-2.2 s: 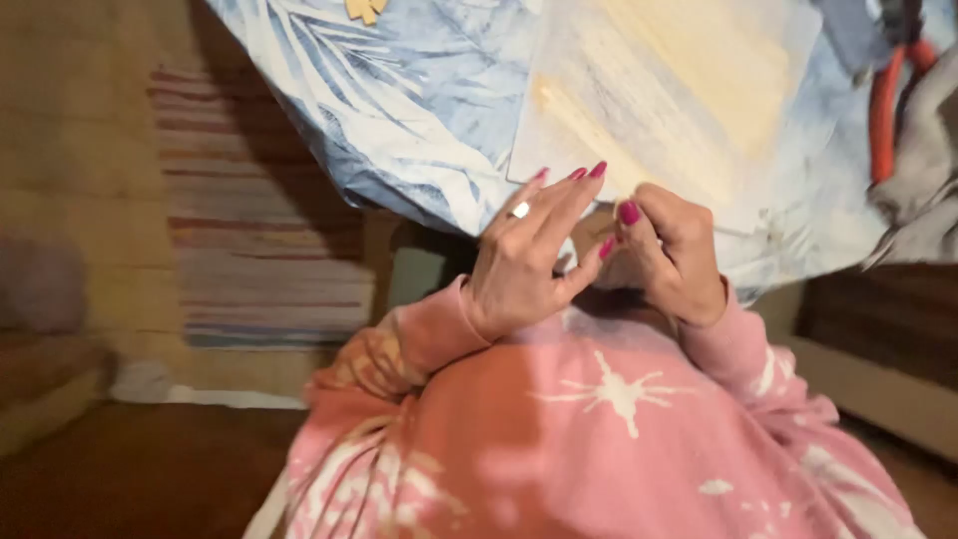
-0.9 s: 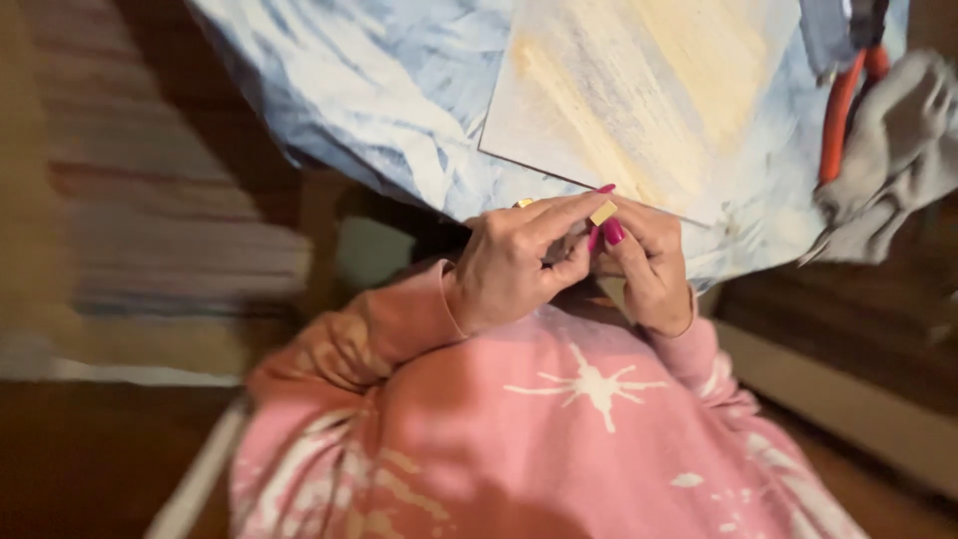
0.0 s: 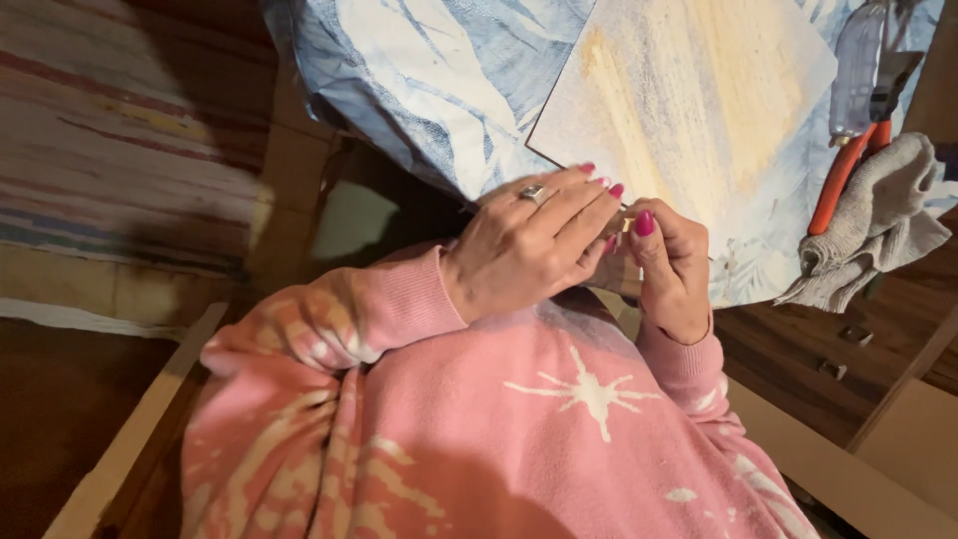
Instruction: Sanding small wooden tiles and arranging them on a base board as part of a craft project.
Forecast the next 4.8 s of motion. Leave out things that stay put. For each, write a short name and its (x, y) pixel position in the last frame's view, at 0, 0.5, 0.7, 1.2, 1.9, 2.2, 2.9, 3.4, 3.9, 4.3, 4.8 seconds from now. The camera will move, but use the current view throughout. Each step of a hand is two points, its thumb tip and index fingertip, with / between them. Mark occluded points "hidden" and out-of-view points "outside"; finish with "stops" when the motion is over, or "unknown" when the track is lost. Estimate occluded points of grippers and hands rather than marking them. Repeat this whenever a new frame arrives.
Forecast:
small wooden tile: (626, 222) hidden hidden hidden hidden (681, 213) (688, 219) (752, 154) outside outside outside
left hand: (595, 233)/(616, 187) (581, 270)/(590, 179) (581, 269)/(595, 170) (583, 273)/(598, 168) (605, 252)/(621, 167) (620, 230)/(660, 179) (628, 230)/(658, 191) (643, 194)/(705, 147) (597, 139)/(646, 98) (601, 139)/(651, 99) (604, 152)/(644, 121)
right hand: (640, 221)/(620, 236) (635, 117)/(637, 114) (637, 151)/(636, 149) (639, 155)/(639, 153) (643, 176)/(648, 192) (661, 203)/(622, 201) (661, 206)/(626, 213) (721, 175)/(713, 146) outside outside outside

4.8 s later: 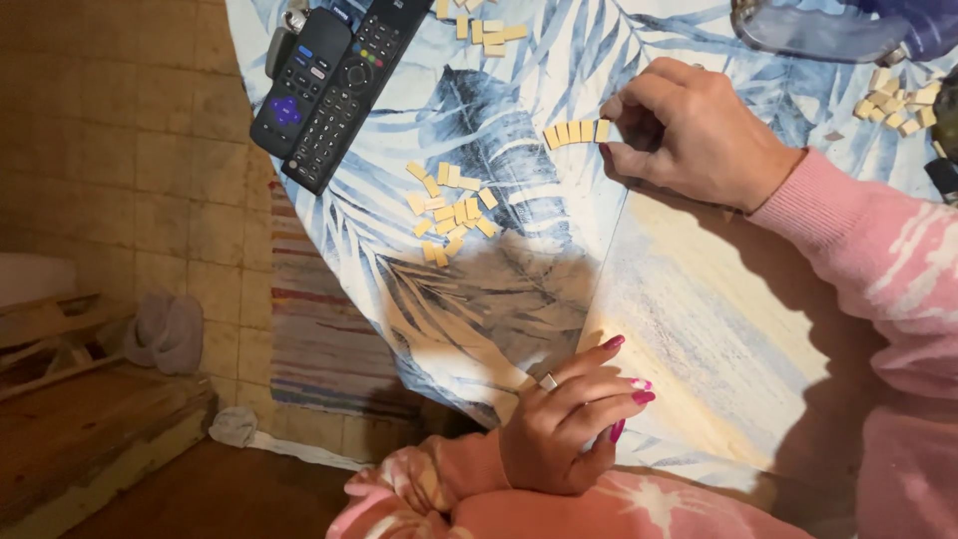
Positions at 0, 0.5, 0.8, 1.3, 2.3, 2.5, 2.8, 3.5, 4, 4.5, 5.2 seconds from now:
left hand: (607, 424)/(634, 404) (612, 425)/(636, 406) (607, 435)/(634, 411) (624, 429)/(654, 420) (450, 254)/(432, 252) (552, 364)/(538, 367) (656, 439)/(649, 422) (655, 436)/(664, 424) (658, 447)/(638, 418) (659, 451)/(639, 426) (656, 463)/(657, 433)
right hand: (608, 155)/(617, 113) (601, 162)/(612, 120) (647, 191)/(659, 124) (769, 507)/(765, 486) (709, 503)/(713, 499) (698, 440)/(687, 412) (734, 441)/(699, 422) (710, 436)/(696, 448) (695, 433)/(685, 445) (707, 437)/(683, 441) (707, 442)/(691, 437)

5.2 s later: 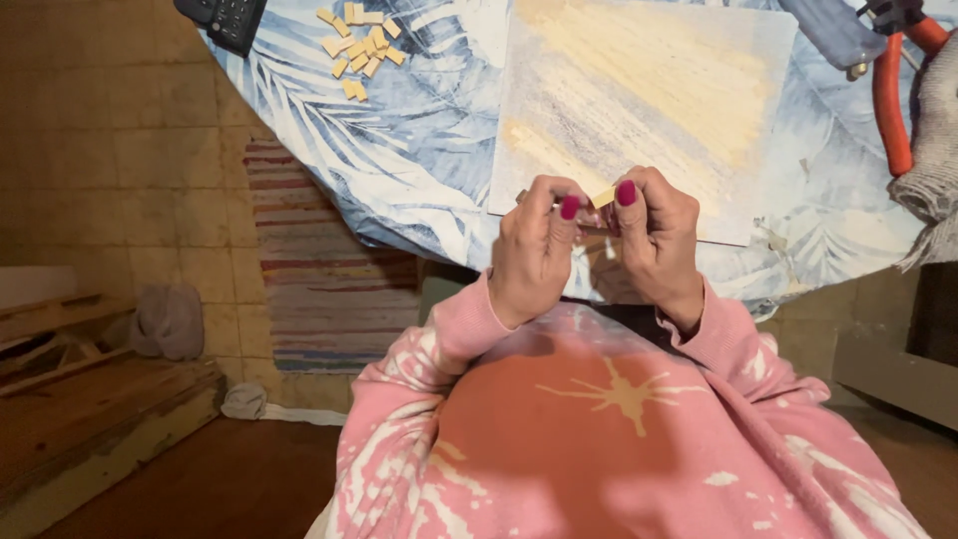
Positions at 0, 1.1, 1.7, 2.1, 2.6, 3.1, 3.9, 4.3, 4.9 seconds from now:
small wooden tile: (603, 198) (600, 210) (591, 225) hidden hidden hidden hidden hidden hidden
left hand: (575, 201)/(578, 192) (582, 228)/(580, 195) (576, 243)/(576, 212) (582, 256)/(568, 215) (612, 289)/(595, 210) (612, 291)/(594, 205) (608, 293)/(586, 202) (595, 284)/(574, 192) (587, 275)/(572, 186)
right hand: (622, 187)/(616, 206) (629, 198)/(604, 215) (615, 218)/(614, 242) (622, 191)/(638, 206) (577, 144)/(583, 140) (550, 123)/(568, 124) (615, 198)/(616, 195) (610, 182)/(614, 177) (597, 164)/(602, 161)

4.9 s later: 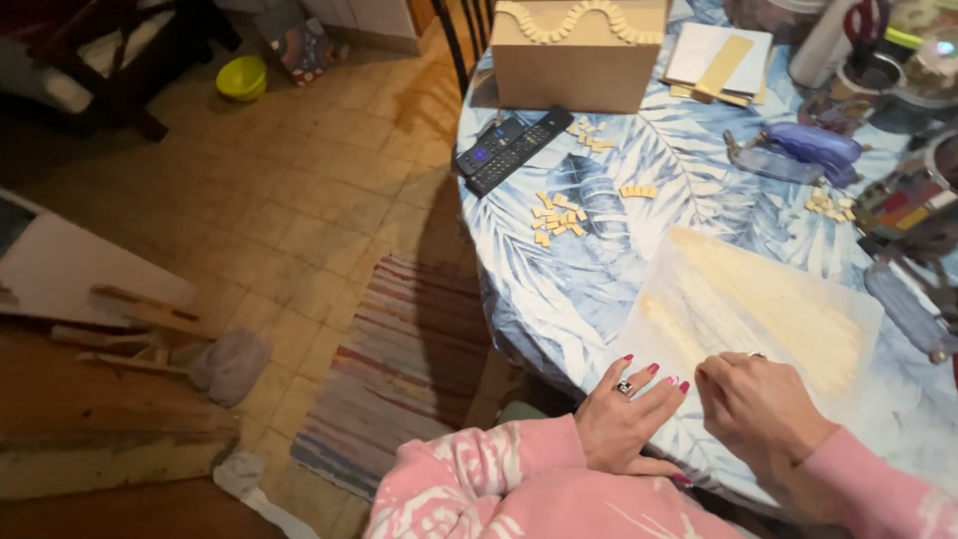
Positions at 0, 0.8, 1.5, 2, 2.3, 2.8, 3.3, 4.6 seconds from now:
small wooden tile: hidden hidden (695, 347) (701, 355) (698, 371) hidden hidden hidden
left hand: (675, 475)/(680, 388) (693, 382)/(699, 330) (690, 367)/(699, 331) (694, 380)/(699, 340) (689, 388)/(698, 344) (680, 413)/(691, 374) (691, 491)/(692, 409) (679, 483)/(693, 398)
right hand: (702, 380)/(705, 380) (709, 343)/(708, 364) (706, 343)/(685, 347) (710, 350)/(700, 355) (710, 357)/(707, 378) (710, 390)/(707, 393) (674, 358)/(684, 353) (714, 403)/(715, 395)

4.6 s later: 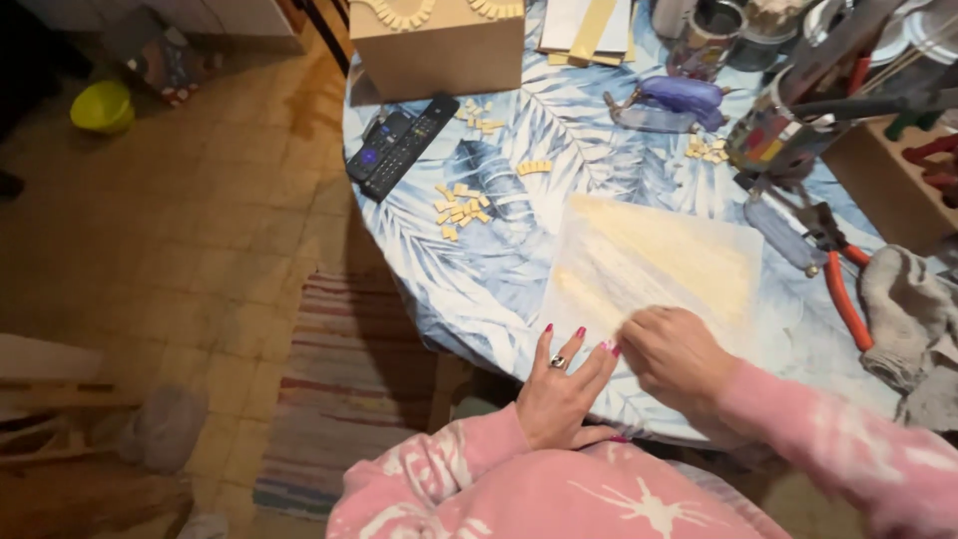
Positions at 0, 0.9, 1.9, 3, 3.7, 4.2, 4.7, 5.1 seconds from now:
left hand: (615, 440)/(610, 355) (613, 431)/(607, 355) (565, 375)/(539, 280) (577, 370)/(546, 262) (611, 350)/(640, 295) (617, 342)/(625, 309) (615, 349)/(620, 314) (612, 348)/(618, 313)
right hand: (629, 355)/(628, 348) (601, 336)/(599, 324) unknown

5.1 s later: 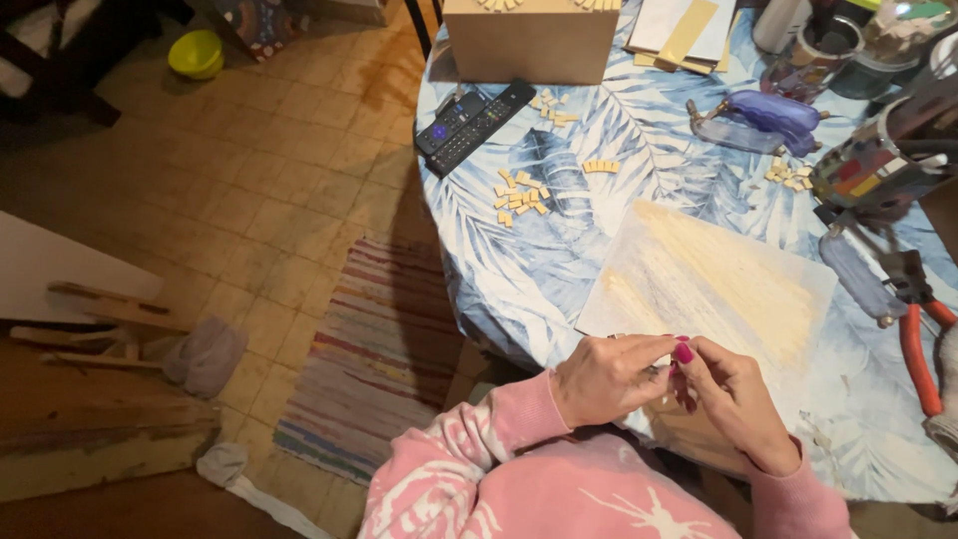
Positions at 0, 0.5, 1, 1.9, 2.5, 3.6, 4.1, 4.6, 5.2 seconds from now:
left hand: (667, 374)/(679, 339) (665, 370)/(674, 338) (650, 379)/(658, 347) (643, 424)/(640, 364) (642, 429)/(643, 365) (650, 458)/(644, 373) (651, 457)/(645, 372) (651, 463)/(646, 380) (650, 467)/(645, 382)
right hand: (684, 355)/(672, 374) (682, 353)/(671, 375) (677, 357)/(676, 368) (670, 349)/(670, 356) (666, 357)/(671, 355) (649, 348)/(658, 350) (641, 345)/(646, 337) (639, 345)/(646, 342) (650, 364)/(657, 359)

